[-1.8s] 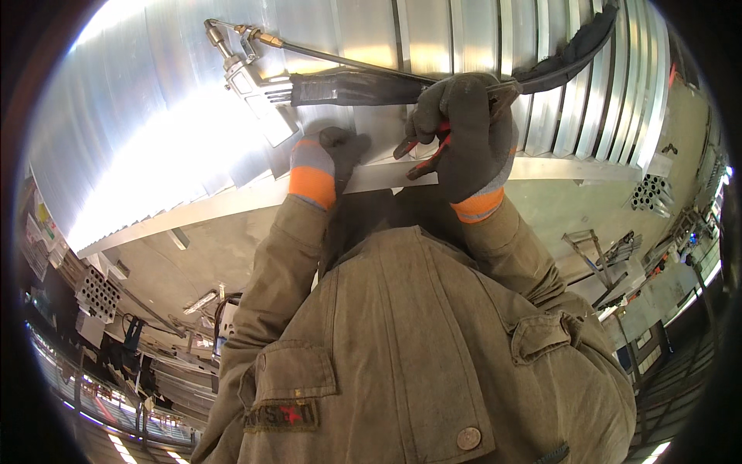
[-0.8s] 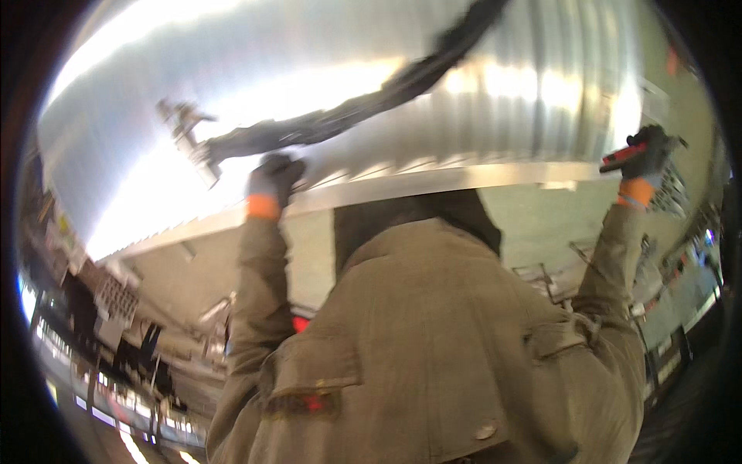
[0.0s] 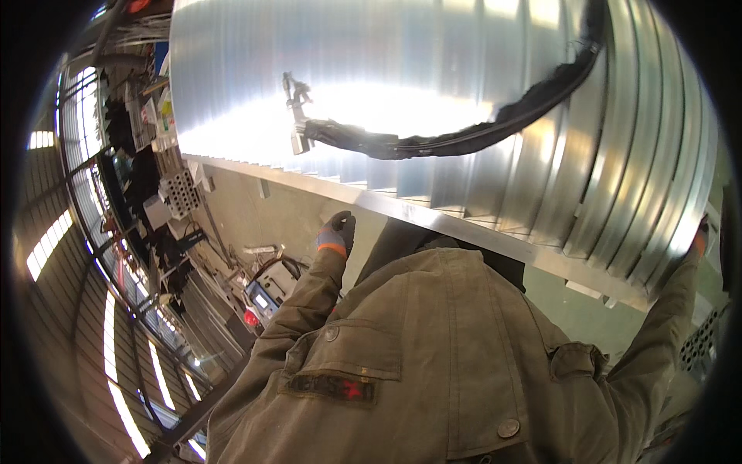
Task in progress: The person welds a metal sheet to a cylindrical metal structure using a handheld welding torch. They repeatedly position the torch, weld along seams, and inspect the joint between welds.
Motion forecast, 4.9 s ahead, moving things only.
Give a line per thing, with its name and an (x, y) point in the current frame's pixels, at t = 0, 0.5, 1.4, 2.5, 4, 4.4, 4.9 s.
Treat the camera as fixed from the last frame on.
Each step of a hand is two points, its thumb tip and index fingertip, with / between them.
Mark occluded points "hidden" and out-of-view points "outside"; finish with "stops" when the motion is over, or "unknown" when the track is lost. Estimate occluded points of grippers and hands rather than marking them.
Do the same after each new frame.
handheld laser welding torch: (297, 121) (297, 121) (306, 118) (240, 158) (259, 147) stops
left hand: (352, 216)/(348, 211) (315, 200)/(323, 204) (273, 180)/(292, 168) (266, 174)/(262, 172) (258, 178)/(256, 174) stops

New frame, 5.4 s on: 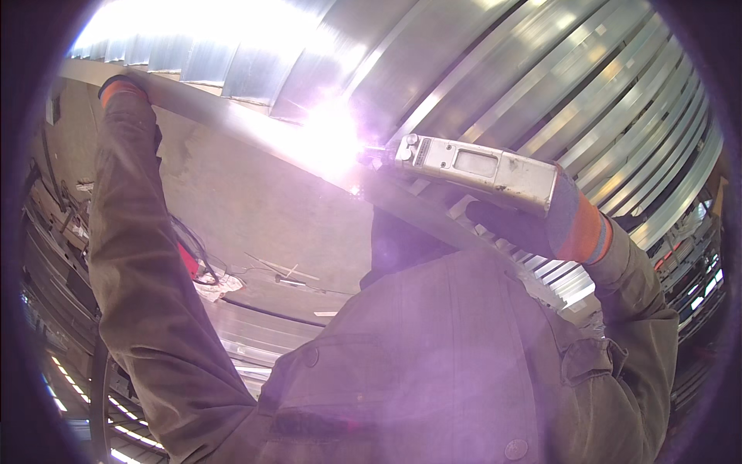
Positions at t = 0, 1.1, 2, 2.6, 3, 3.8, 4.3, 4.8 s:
handheld laser welding torch: (463, 162) (474, 169) (532, 208) (534, 223) (508, 201) stops
left hand: (131, 91)/(127, 89) (132, 89)/(126, 89) (187, 22)/(202, 13) (427, 123)/(392, 106) (427, 115)/(394, 111) (432, 110)/(396, 113) (432, 123)/(405, 108) (423, 116)/(392, 111)
right hand: (481, 219)/(463, 175) (495, 220)/(477, 181) (536, 267)/(530, 225) (534, 268)/(530, 235) (517, 248)/(508, 212) (513, 248)/(504, 214) (519, 255)/(508, 211) (518, 252)/(507, 215)

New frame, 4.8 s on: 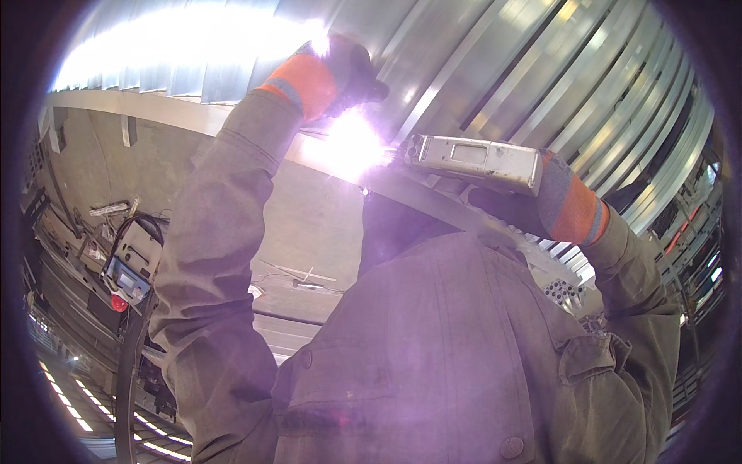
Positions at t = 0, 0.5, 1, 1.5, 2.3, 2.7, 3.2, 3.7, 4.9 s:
handheld laser welding torch: (461, 157) (465, 166) (456, 170) (480, 158) (469, 148) (469, 148) (471, 152) (475, 152) (467, 147)
left hand: (376, 93)/(346, 93) (378, 97)/(351, 91) (380, 107)/(354, 102) (224, 57)/(226, 56) (172, 104)/(164, 103) (174, 103)/(168, 107) (175, 103)/(167, 104) (179, 99)/(166, 102) (169, 106)/(170, 99)
right hand: (485, 205)/(467, 168) (494, 209)/(473, 176) (469, 215)/(470, 185) (494, 204)/(479, 171) (481, 196)/(470, 161) (479, 192)/(463, 157) (482, 196)/(467, 160) (488, 195)/(470, 160) (486, 192)/(472, 157)

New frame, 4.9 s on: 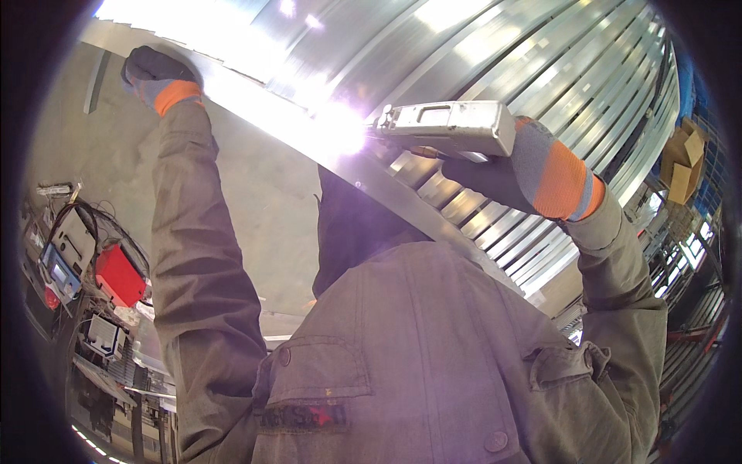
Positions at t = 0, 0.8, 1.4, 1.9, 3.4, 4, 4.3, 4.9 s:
handheld laser welding torch: (434, 123) (498, 184) (465, 164) (455, 165) (467, 184) (464, 183) (460, 178) (505, 204)
left hand: (145, 54)/(147, 51) (384, 78)/(365, 77) (388, 98)/(359, 90) (400, 94)/(360, 87) (391, 114)/(367, 108) (394, 115)/(367, 105) (401, 109)/(369, 103) (422, 146)/(396, 129)
right hand: (449, 167)/(437, 135) (500, 225)/(493, 191) (471, 204)/(462, 172) (466, 207)/(454, 176) (483, 218)/(473, 197) (477, 217)/(469, 196) (474, 216)/(469, 194) (510, 239)/(503, 211)

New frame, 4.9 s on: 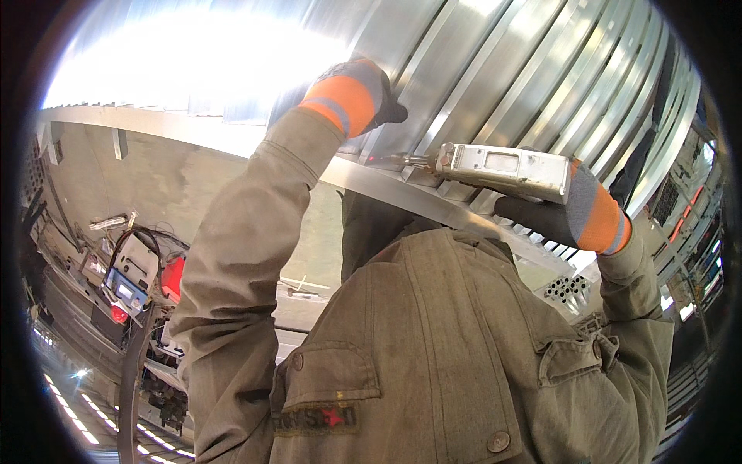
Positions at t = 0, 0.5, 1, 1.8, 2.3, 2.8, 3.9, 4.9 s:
handheld laser welding torch: (492, 165) (478, 161) (471, 163) (471, 164) (471, 165) (475, 169) (481, 176) (514, 181)
left hand: (399, 116)/(372, 106) (399, 112)/(369, 102) (400, 109)/(371, 100) (393, 101)/(365, 103) (397, 109)/(367, 105) (394, 108)/(370, 100) (402, 103)/(375, 101) (430, 129)/(401, 120)
right hand: (506, 210)/(491, 174) (494, 200)/(478, 171) (491, 200)/(474, 175) (497, 201)/(485, 173) (496, 201)/(475, 173) (493, 207)/(480, 181) (504, 217)/(502, 185) (526, 216)/(517, 189)

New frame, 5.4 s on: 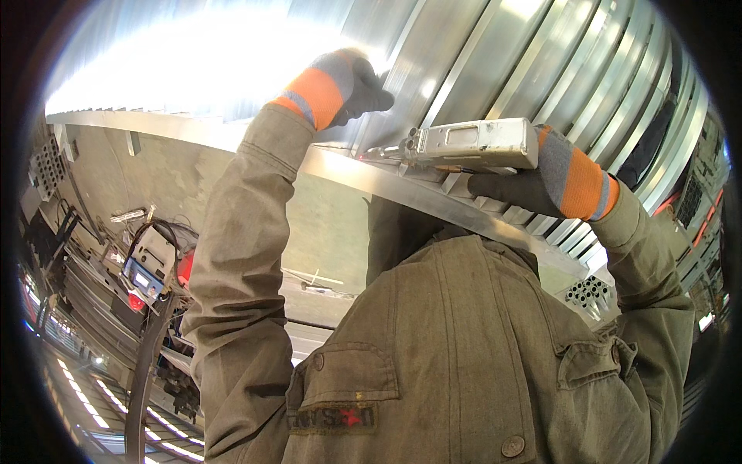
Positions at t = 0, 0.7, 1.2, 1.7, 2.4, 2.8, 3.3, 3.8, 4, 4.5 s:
handheld laser welding torch: (464, 143) (462, 150) (461, 151) (465, 151) (472, 153) (475, 153) (475, 152) (481, 151) (472, 144) (468, 142)
left hand: (393, 104)/(365, 98) (395, 103)/(367, 98) (388, 104)/(361, 100) (387, 103)/(363, 104) (381, 93)/(354, 106) (386, 101)/(359, 95) (388, 100)/(361, 98) (395, 92)/(370, 95) stops
right hand: (478, 187)/(466, 155) (474, 191)/(462, 160) (475, 191)/(463, 161) (480, 188)/(463, 161) (489, 185)/(473, 166) (491, 187)/(474, 165) (489, 189)/(480, 167) (499, 195)/(482, 162) (484, 188)/(469, 154) (486, 187)/(474, 154)

